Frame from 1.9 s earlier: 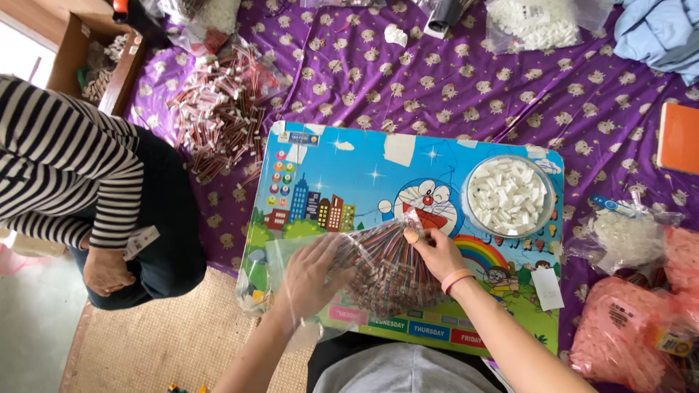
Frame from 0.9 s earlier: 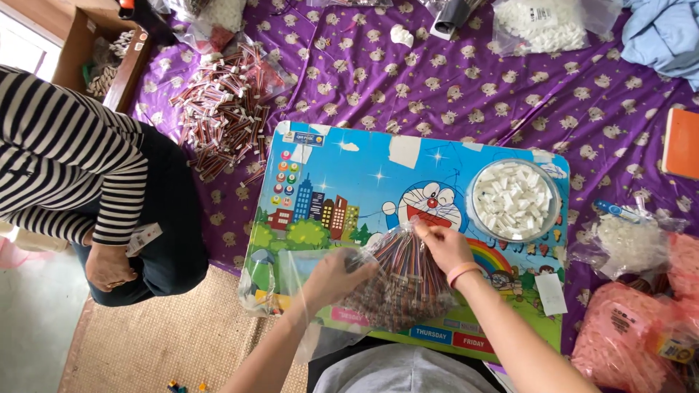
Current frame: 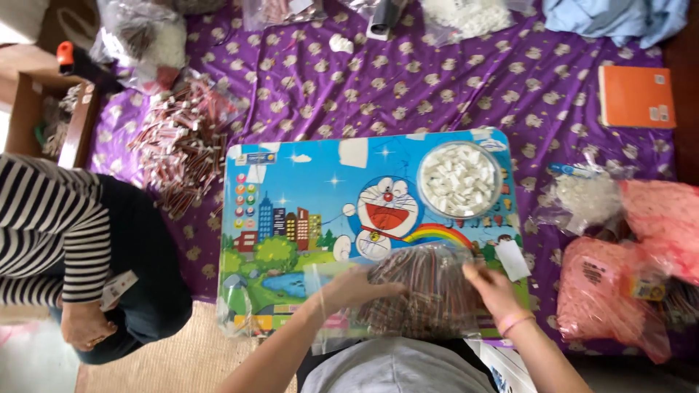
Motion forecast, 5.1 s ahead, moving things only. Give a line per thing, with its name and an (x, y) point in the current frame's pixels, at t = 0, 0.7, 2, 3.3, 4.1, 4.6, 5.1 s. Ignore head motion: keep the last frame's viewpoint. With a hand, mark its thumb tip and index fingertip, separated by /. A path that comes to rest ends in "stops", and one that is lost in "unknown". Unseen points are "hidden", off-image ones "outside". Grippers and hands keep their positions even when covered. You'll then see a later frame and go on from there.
clear plastic zip bag: (399, 295) (440, 268) (483, 270) (489, 232) (560, 249) (505, 160) (458, 137)
bundle of multicolored wires: (393, 289) (385, 260) (380, 240) (373, 240) stops
large bundle of multicolored wires: (440, 289) (462, 272) (458, 263) (422, 244) (409, 255) (438, 270) (418, 268)
left hand: (404, 290)/(388, 280) (385, 254)/(378, 253) (387, 241)/(358, 214) (464, 262)/(471, 233) (490, 260)/(508, 226) (473, 164)/(479, 195) (430, 132)/(450, 152)
right hand: (465, 265)/(460, 270) (523, 271)/(520, 272) (525, 262)/(526, 279) (520, 236)/(482, 243) (494, 227)/(451, 228) (502, 223)/(468, 221) (423, 267)/(464, 219)

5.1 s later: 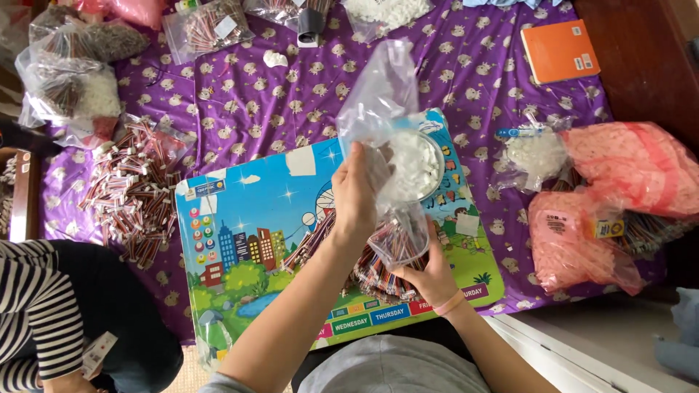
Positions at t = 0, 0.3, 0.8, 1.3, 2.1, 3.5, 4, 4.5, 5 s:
clear plastic zip bag: (382, 136) (333, 108) (370, 170) (535, 167) (507, 161) stops
handful of white connectors: hidden hidden hidden hidden hidden (417, 205) (379, 233) hidden hidden
short multicolored wire strip: hidden hidden hidden hidden hidden (381, 171) (343, 188) (322, 214) (319, 244)
left hand: (352, 139)/(377, 153) (303, 121)/(332, 117) (319, 180)/(348, 210) (344, 217)/(358, 213) (276, 261)/(282, 253) (360, 165)/(360, 174) (346, 198)/(356, 207) (349, 230)/(349, 251) (301, 217)/(320, 213)
right hand: (383, 267)/(414, 211) (384, 271)/(427, 210) (504, 226)/(466, 188) (566, 224)/(567, 222) (386, 174)/(380, 163) (406, 178)/(398, 183) (355, 219)/(350, 221) (349, 248)/(347, 256) (335, 270)/(343, 289)

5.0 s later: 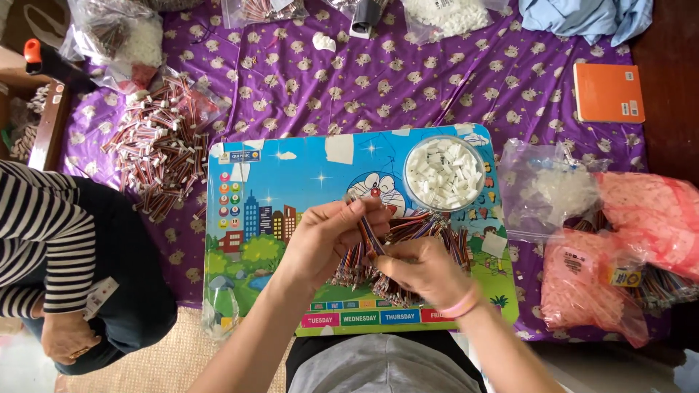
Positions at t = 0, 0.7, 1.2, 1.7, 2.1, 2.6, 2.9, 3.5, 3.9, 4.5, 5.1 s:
handful of white connectors: hidden hidden (413, 251) hidden hidden hidden hidden (434, 276) hidden hidden hidden
short multicolored wire strip: (368, 233) (383, 227) (373, 239) (375, 253) (385, 266) (372, 260) (363, 268) (358, 268) (362, 265) (366, 262) (365, 252)
small white connector: hidden hidden (382, 231) (384, 247) (397, 266) (388, 250) (390, 261) (387, 261) (385, 259) (381, 260) (379, 251)
left hand: (363, 201)/(379, 202) (387, 233)/(389, 238) (377, 242)/(385, 246) (382, 260)/(384, 268) (390, 280)/(392, 285) (371, 267)/(375, 272) (374, 273)/(377, 273) (373, 274)/(378, 275) (371, 272)/(374, 275) (373, 269)/(374, 274) (374, 265)/(375, 277)
right hand: (375, 261)/(380, 281) (385, 212)/(382, 219) (398, 232)/(385, 223) (387, 247)/(385, 251) (370, 249)/(366, 259) (394, 258)/(384, 251) (397, 266)/(385, 254) (392, 269)/(377, 252) (390, 265)/(382, 252) (385, 262)/(382, 256) (382, 255)/(379, 246)

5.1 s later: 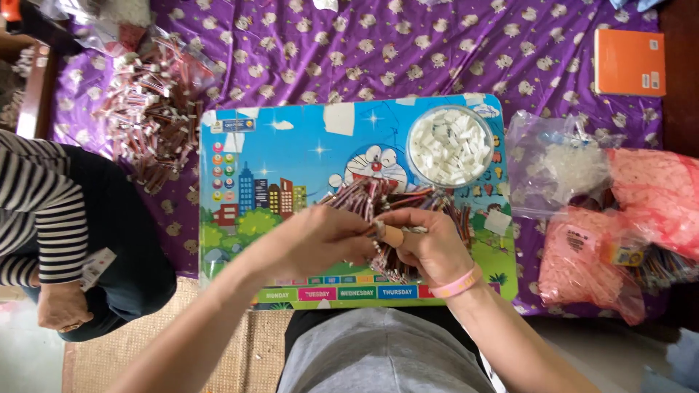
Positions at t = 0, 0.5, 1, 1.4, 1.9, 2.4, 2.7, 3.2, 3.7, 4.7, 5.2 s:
handful of white connectors: hidden hidden (443, 216) (458, 220) hidden hidden hidden (420, 230) (416, 251) (431, 253) (433, 256)
short multicolored wire strip: (364, 230) (358, 232) (301, 175) stops
short multicolored wire strip: hidden hidden hidden hidden (408, 192) (376, 218) (387, 259) (374, 225) (377, 238) (371, 241) (361, 250)
small white connector: (379, 229) (370, 233) (320, 166) stops
small white connector: hidden hidden hidden hidden hidden hidden hidden (387, 214) (388, 231) (390, 236) (389, 243)
left hand: (373, 242)/(373, 254) (359, 231)/(361, 235) (316, 173)/(314, 177) (388, 197)/(389, 194) (392, 208)/(390, 200) (383, 201)/(394, 210) (413, 243)/(413, 256) (382, 220)/(391, 226) (386, 245)/(392, 252) (378, 246)/(382, 251) (376, 255)/(380, 257)
right hand: (382, 231)/(379, 222) (372, 236)/(370, 227) (421, 188)/(415, 185) (445, 186)/(435, 181) (386, 221)/(381, 229) (399, 241)/(398, 255) (390, 212)/(386, 221) (408, 216)/(391, 204) (394, 240)/(382, 234) (400, 242)/(388, 232) (398, 249)/(389, 237)

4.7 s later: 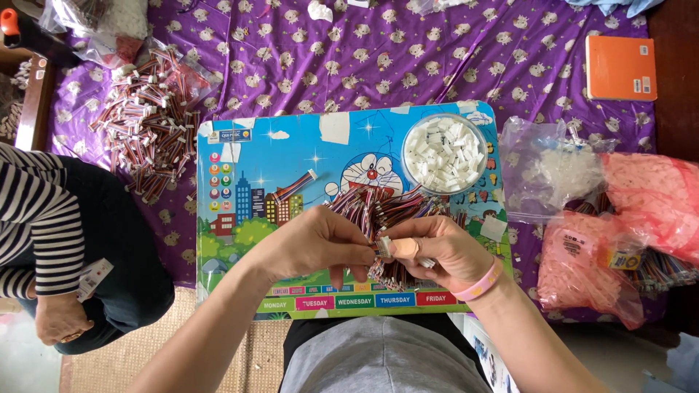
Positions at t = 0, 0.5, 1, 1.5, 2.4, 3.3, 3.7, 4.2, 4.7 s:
handful of white connectors: (426, 262) (428, 265) (426, 267) hidden hidden hidden hidden hidden (414, 236)
short multicolored wire strip: (366, 251) (356, 260) (365, 252) (367, 242) (358, 236) (288, 195) stops
short multicolored wire strip: hidden hidden hidden hidden hidden (397, 204) (380, 208) (383, 252) (372, 230)
small white connector: (384, 246) (383, 253) (382, 249) (378, 244) (368, 238) (309, 189) stops
left hand: (373, 256)/(377, 260) (371, 265)/(375, 266) (373, 258)/(374, 263) (371, 255)/(369, 266) (358, 240)/(358, 255) (392, 190)/(391, 193) (392, 199)/(395, 211) (411, 232)/(405, 253) (377, 225)/(384, 237)
right hand: (395, 251)/(384, 241) (393, 258)/(384, 246) (388, 253)/(380, 243) (377, 245)/(375, 240) (368, 240)/(367, 233) (409, 213)/(403, 220) (382, 240)/(376, 244) (389, 206)/(386, 209) (407, 213)/(386, 208)

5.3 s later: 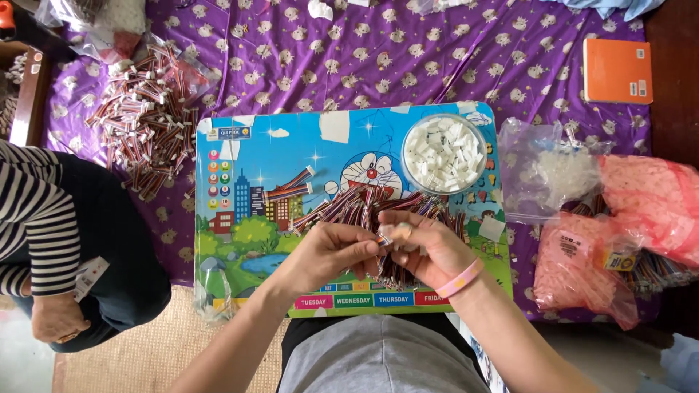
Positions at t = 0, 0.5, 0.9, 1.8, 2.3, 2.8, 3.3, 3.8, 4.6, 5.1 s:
short multicolored wire strip: (375, 243) (383, 248) (377, 244) (377, 245) (372, 245) (371, 247) (373, 241) (369, 237) (366, 241) (365, 232)
left hand: (380, 249)/(384, 260) (392, 254)/(397, 262) (381, 246)/(388, 255) (384, 252)/(388, 259) (374, 247)/(378, 254) (371, 251)/(373, 256) (374, 247)/(377, 257) (362, 238)/(368, 257) (367, 237)/(367, 251) (364, 229)/(357, 238)
right hand: (391, 227)/(380, 217) (390, 242)/(381, 235) (389, 247)/(384, 243) (386, 240)/(376, 238) (397, 245)/(387, 233) (394, 248)/(384, 235) (389, 243)/(387, 236) (385, 236)/(384, 228) (377, 244)/(376, 236) (376, 234)/(376, 223)

